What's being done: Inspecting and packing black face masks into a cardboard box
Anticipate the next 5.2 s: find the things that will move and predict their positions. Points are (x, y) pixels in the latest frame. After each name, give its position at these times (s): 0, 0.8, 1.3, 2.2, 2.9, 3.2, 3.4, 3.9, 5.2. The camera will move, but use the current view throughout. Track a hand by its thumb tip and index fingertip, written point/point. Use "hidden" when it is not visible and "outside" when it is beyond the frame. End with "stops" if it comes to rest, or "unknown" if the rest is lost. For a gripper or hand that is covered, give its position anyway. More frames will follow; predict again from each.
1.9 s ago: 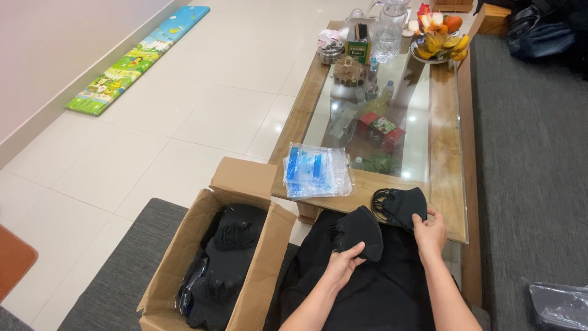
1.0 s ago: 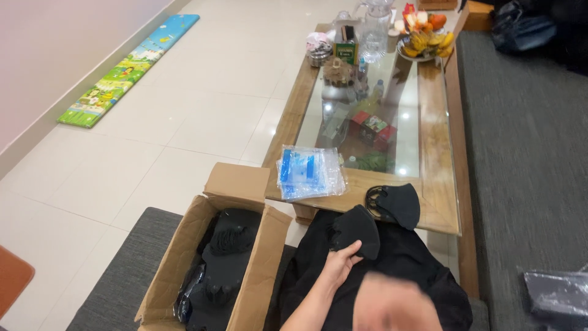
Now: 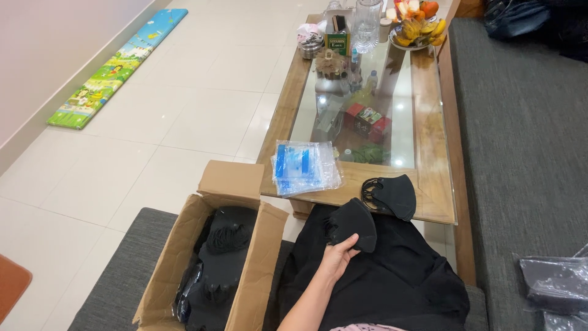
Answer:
black face mask: hidden hidden (357, 225) (370, 198) (392, 195) stops
right hand: outside (367, 221)/(369, 202) (362, 220)/(365, 217) (384, 210)/(388, 204) (403, 207)/(415, 197) (401, 206)/(409, 196) (401, 208)/(409, 195) (369, 239)/(379, 218) (363, 236)/(365, 221)

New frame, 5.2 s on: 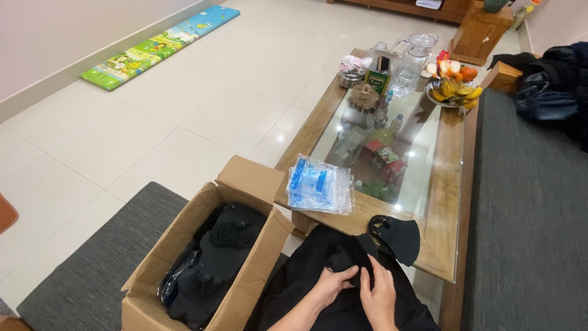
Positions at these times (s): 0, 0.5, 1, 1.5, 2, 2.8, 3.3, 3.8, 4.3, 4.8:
stack of black face masks: (345, 260) (347, 266) (352, 265) (351, 264) (353, 264) (358, 268) (354, 270) (347, 260) stops
black face mask: (356, 254) (362, 258) (400, 243) (398, 243) (402, 244) (402, 244) (402, 244) (402, 244) (402, 244) hidden
black face mask: hidden hidden hidden hidden hidden hidden hidden (360, 258) (373, 257) (400, 233)
left hand: (354, 269)/(356, 266) (351, 272)/(355, 270) (353, 275)/(357, 273) (352, 276)/(355, 272) (353, 275)/(356, 271) (358, 283)/(360, 276) (359, 285)/(359, 278) (353, 271)/(356, 271) stops
right hand: (363, 272)/(369, 257) (377, 259)/(375, 253) (411, 256)/(420, 251) (408, 258)/(417, 247) (368, 278)/(379, 265) (374, 271)/(389, 253) (373, 265)/(379, 251) (361, 277)/(368, 266) (375, 265)/(372, 256) (407, 249)/(411, 246)

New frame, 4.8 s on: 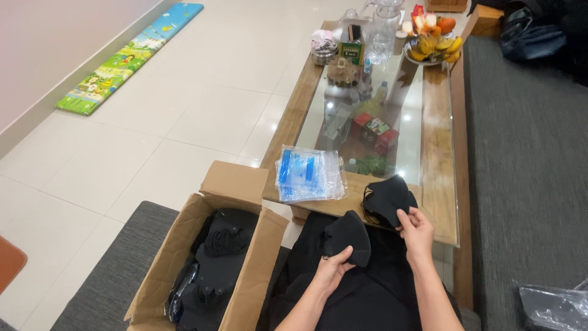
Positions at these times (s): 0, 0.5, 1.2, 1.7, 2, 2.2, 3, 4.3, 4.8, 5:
black face mask: hidden hidden hidden hidden hidden hidden (362, 241) (385, 204) (396, 206) (397, 209)
left hand: (349, 250)/(353, 248) (349, 248)/(354, 247) (350, 247)/(355, 246) (354, 253)/(357, 246) (357, 255)/(359, 248) (359, 256)/(360, 249) (361, 260)/(360, 250) (350, 248)/(354, 246) stops
right hand: (401, 213)/(404, 209) (407, 218)/(419, 210) (399, 220)/(406, 212) (365, 249)/(373, 229) (368, 240)/(380, 217) (369, 236)/(372, 219) (370, 233)/(368, 228) (399, 216)/(400, 214) (410, 214)/(416, 212) (411, 219)/(417, 213)

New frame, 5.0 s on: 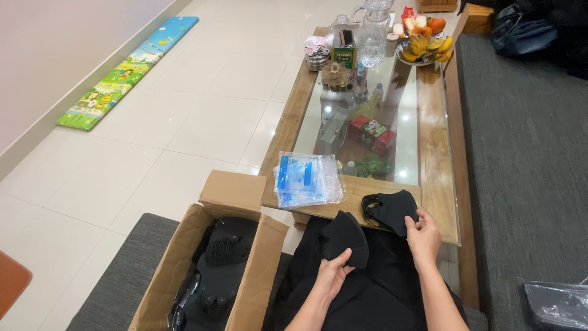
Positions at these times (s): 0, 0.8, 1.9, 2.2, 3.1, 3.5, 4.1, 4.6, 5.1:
stack of black face masks: (345, 239) (346, 240) (353, 251) (353, 254) (340, 243) (346, 247) (344, 238) (347, 240) (351, 242)
black face mask: hidden hidden hidden hidden (348, 237) (357, 223) (394, 209) stops
left hand: (347, 252)/(352, 247) (349, 253)/(354, 249) (362, 269)/(361, 256) (363, 270)/(362, 261) (351, 254)/(354, 252) (349, 252)/(354, 252) (346, 249)/(353, 247) (348, 250)/(354, 250) (356, 254)/(357, 245)
right hand: (409, 219)/(415, 213) (408, 222)/(418, 212) (370, 242)/(374, 223) (372, 244)/(374, 230) (365, 254)/(366, 245) (377, 237)/(379, 230) (409, 225)/(414, 220) (408, 228)/(413, 218) (366, 248)/(373, 227)

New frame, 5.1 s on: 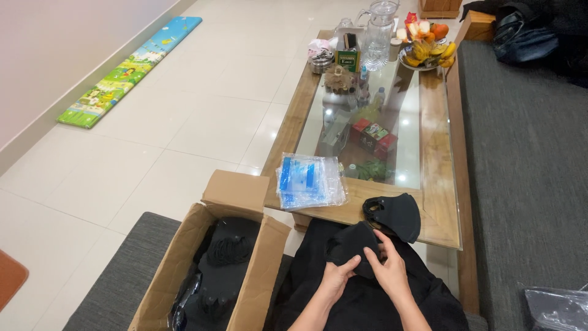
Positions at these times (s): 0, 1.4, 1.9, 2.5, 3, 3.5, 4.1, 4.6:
black face mask: hidden hidden hidden (352, 238) (364, 229) (390, 211) (394, 216) (395, 216)
left hand: (357, 259)/(358, 250) (362, 272)/(365, 265) (364, 273)/(365, 267) (351, 256)/(357, 256) (354, 260)/(358, 259) (354, 260)/(359, 260) (355, 261)/(359, 261) (359, 264)/(360, 260)
right hand: (367, 253)/(375, 232) (370, 250)/(373, 229) (371, 247)/(375, 244) (365, 256)/(368, 249) (381, 240)/(383, 234) (404, 224)/(408, 221) (406, 230)/(415, 219) (368, 259)/(372, 236)

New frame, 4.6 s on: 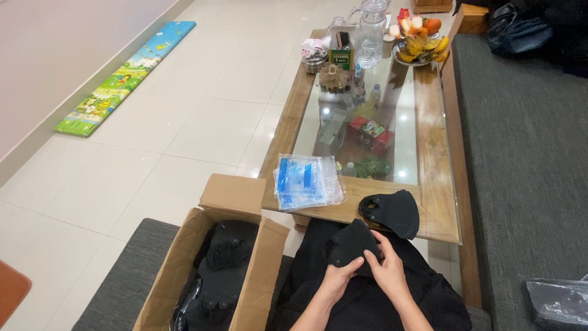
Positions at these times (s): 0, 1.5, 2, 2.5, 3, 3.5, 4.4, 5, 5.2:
stack of black face masks: (351, 246) (359, 257) (349, 247) (344, 247) (350, 243) (350, 243) (354, 244) (357, 252) (357, 254)
black face mask: hidden hidden (356, 239) (355, 236) (393, 208) stops
left hand: (359, 261)/(361, 257) (367, 274)/(367, 265) (359, 261)/(362, 257) (355, 257)/(356, 249) (354, 256)/(357, 250) (355, 257)/(359, 253) (358, 260)/(360, 253) (366, 270)/(365, 259) (366, 271)/(366, 259)
right hand: (368, 255)/(372, 233) (380, 244)/(379, 238) (369, 254)/(374, 241) (370, 251)/(369, 243) (407, 225)/(409, 222) (403, 229)/(410, 216) (367, 255)/(373, 236) (376, 248)/(378, 229) (376, 247)/(377, 229)

